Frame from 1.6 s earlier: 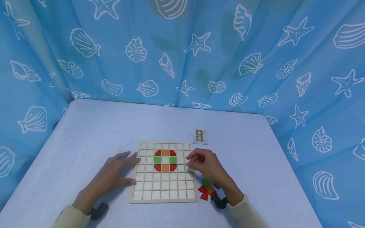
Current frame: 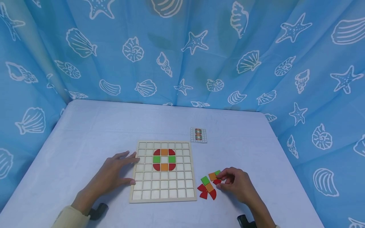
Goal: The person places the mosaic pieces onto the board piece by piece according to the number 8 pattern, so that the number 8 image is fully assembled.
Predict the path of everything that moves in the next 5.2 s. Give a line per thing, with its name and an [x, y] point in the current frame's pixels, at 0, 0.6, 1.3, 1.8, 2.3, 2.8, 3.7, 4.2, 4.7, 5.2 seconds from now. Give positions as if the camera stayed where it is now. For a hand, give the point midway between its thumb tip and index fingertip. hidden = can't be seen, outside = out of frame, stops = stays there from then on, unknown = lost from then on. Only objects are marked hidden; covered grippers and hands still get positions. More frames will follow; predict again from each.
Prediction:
red quarter-circle tile: [217, 182] [215, 179] [185, 177] [165, 175] [157, 175] stops
right hand: [219, 178] [215, 177] [189, 173] [169, 172] [162, 171] [160, 173] [195, 167] [212, 170] [213, 173] [209, 170]

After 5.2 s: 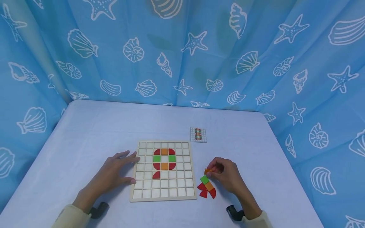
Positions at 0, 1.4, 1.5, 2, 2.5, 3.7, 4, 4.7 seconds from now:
orange square tile: [209, 171] [164, 173] stops
red quarter-circle tile: [202, 187] [202, 187] [202, 187] [202, 187] [202, 187] [201, 186] [202, 183] [193, 171]
right hand: [209, 169] [168, 171] [168, 171] [175, 171] [200, 170] [202, 182] [204, 179] [195, 168]

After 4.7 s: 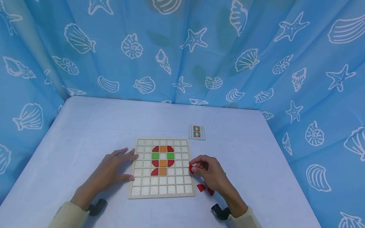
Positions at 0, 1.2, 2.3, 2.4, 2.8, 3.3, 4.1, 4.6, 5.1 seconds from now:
red quarter-circle tile: [192, 168] [179, 165] [171, 171] stops
green square tile: [205, 177] [205, 177] [205, 177] [205, 177] [205, 176] [205, 175] [185, 176] [160, 179] [154, 181]
right hand: [193, 165] [177, 165] [174, 170] [175, 171] [193, 167] [206, 173] [188, 171] [164, 175] [160, 177]

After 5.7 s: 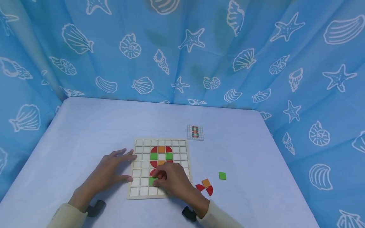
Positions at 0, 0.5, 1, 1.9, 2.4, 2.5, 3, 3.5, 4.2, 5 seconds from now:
green square tile: [222, 175] [222, 175] [222, 175] [191, 172] [171, 178] stops
red quarter-circle tile: [210, 190] [210, 190] [210, 190] [210, 190] [210, 190] [210, 190] [210, 190] [210, 189] [209, 188] [188, 185]
right hand: [157, 177] [194, 167] [222, 171] [193, 169] [173, 175] [172, 174] [173, 177] [189, 171] [209, 184] [191, 182]

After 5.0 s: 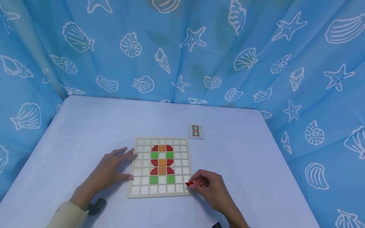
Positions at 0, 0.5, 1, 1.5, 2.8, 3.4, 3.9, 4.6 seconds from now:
red quarter-circle tile: [189, 184] [157, 187] [154, 188] stops
orange square tile: [207, 181] [207, 181] [207, 181] [207, 181] [206, 181] [193, 180] [166, 187] [163, 189]
right hand: [192, 181] [163, 184] [158, 185] [158, 185] [208, 179] [196, 177] [169, 184] [166, 186]

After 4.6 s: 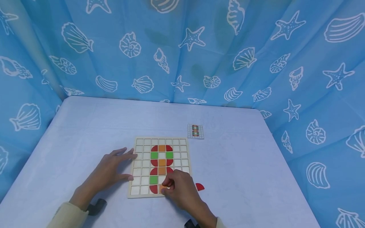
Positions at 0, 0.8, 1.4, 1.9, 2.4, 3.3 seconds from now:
red quarter-circle tile: [200, 187] [198, 188] [198, 188] [197, 186] [188, 182] [172, 188]
right hand: [166, 186] [192, 178] [203, 186] [199, 184] [190, 180] [176, 183]

